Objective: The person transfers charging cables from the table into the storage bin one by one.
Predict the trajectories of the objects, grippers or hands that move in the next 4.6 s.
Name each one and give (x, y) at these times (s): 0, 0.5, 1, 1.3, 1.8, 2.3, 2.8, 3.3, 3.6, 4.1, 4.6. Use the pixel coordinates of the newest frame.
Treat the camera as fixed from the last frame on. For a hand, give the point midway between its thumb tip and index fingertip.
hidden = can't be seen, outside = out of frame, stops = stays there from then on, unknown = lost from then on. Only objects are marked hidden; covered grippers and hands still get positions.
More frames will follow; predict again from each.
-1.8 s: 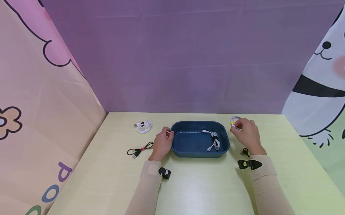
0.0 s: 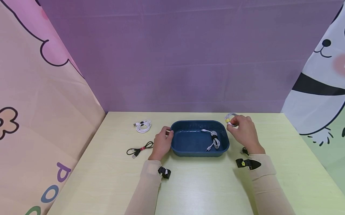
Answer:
white coiled cable with yellow ties: (231, 119) (228, 119) (225, 120) (224, 121) (222, 121) (219, 122) (216, 123) (214, 124) (212, 125) (209, 128) (206, 130)
right hand: (224, 124) (221, 125) (219, 126) (218, 126) (216, 127) (213, 128) (211, 129) (209, 130) (208, 131) (205, 133) (202, 136)

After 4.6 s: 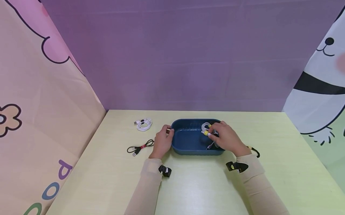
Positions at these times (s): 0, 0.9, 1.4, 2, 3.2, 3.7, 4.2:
white coiled cable with yellow ties: (206, 129) (203, 133) (202, 136) (202, 139) (202, 143) stops
right hand: (203, 134) (199, 139) (199, 141) (199, 143) (199, 143) (199, 144) (205, 136)

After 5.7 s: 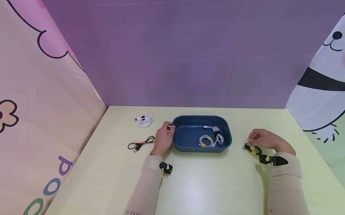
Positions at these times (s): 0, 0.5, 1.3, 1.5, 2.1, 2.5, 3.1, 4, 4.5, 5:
black coiled cable with yellow ties: (253, 149) (253, 149) (250, 143) (250, 141) (249, 136) (248, 134) (247, 130) (244, 126) (243, 125) (242, 123)
right hand: (242, 141) (241, 147) (239, 140) (239, 139) (238, 133) (238, 131) (237, 128) (235, 125) (234, 124) (233, 122)

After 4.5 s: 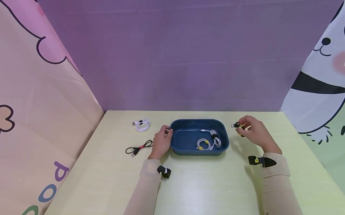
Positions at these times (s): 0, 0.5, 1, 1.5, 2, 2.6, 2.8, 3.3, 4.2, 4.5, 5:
black coiled cable with yellow ties: (240, 127) (239, 126) (236, 125) (235, 125) (233, 124) (232, 124) (232, 124) (231, 124) (228, 125) (227, 125) (225, 125)
right hand: (231, 126) (230, 125) (228, 125) (226, 124) (224, 125) (224, 125) (223, 124) (223, 125) (221, 125) (220, 125) (218, 126)

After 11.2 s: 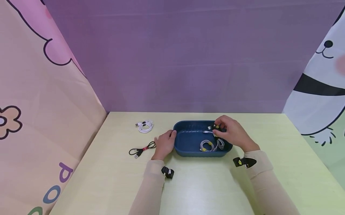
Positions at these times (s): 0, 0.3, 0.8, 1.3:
black coiled cable with yellow ties: (216, 127) (215, 126) (212, 126) (209, 128)
right hand: (208, 127) (207, 127) (204, 127) (200, 129)

